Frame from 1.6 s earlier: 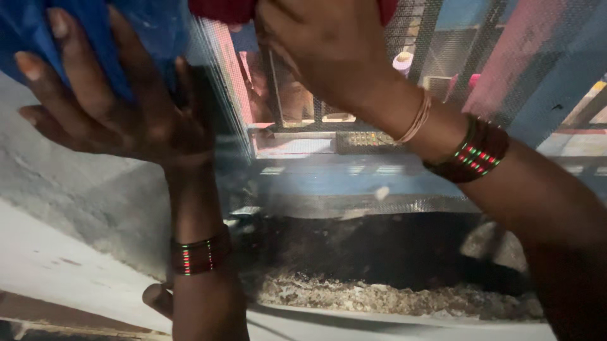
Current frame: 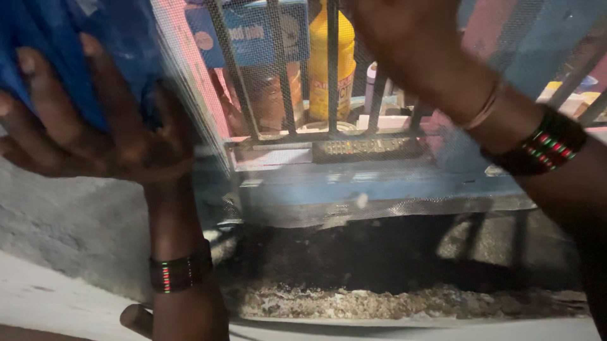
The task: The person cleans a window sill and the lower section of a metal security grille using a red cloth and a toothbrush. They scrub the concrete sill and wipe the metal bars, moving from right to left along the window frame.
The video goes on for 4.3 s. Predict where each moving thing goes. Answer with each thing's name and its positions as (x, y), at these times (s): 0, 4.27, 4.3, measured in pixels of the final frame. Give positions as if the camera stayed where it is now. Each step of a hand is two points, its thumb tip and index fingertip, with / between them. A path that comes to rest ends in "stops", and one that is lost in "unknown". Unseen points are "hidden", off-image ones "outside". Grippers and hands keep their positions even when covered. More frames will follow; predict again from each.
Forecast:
blue plastic bag: (85, 52) outside outside
left hand: (162, 87)/(91, 45) (165, 104)/(89, 76) (164, 108)/(90, 77)

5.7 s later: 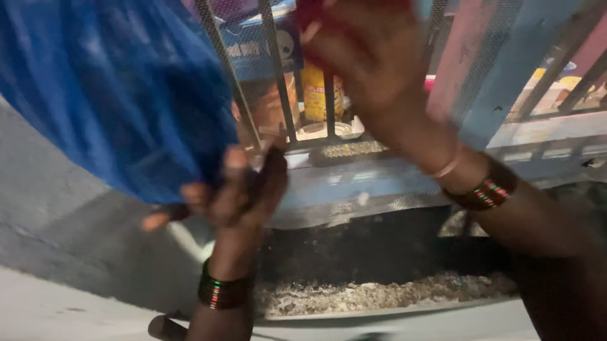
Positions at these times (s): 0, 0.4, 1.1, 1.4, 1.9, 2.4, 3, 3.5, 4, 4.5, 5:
red cloth: (327, 28) (326, 169) (404, 39) (309, 178) (361, 115) (398, 78) (404, 119) (476, 18) (419, 157) (439, 87) (245, 208)
blue plastic bag: (119, 95) (132, 103) stops
left hand: (252, 134)/(267, 124) (293, 117)/(301, 96) (252, 106)/(257, 73) (259, 112)/(266, 86) (260, 110)/(273, 88) (262, 112)/(276, 96) (296, 119)/(303, 97) (298, 122)/(314, 101) (301, 130)/(316, 104) (307, 129)/(310, 100) (147, 166)/(190, 109)
right hand: (331, 57)/(326, 33) (328, 192)/(303, 196) (424, 50)/(402, 21) (333, 203)/(299, 195) (364, 125)/(342, 128) (381, 103)/(379, 99) (399, 139)/(378, 136) (474, 29)/(452, 29) (439, 184)/(405, 172) (408, 122)/(405, 114) (279, 220)/(257, 227)

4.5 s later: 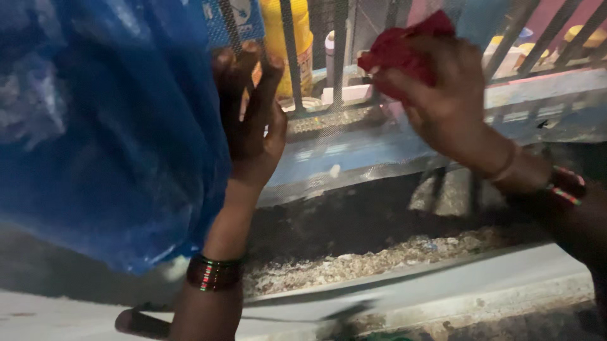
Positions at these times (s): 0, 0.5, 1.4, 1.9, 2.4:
red cloth: (406, 55) (213, 190) (369, 167) (255, 180) (221, 225)
left hand: (273, 102)/(274, 68) (87, 142)/(138, 78) (91, 133)/(158, 85) (97, 142)/(159, 91) (121, 123)/(163, 96)
right hand: (376, 93)/(373, 84) (251, 201)/(227, 210) (412, 196)/(355, 196) (277, 200)/(245, 205) (225, 268)/(206, 245)

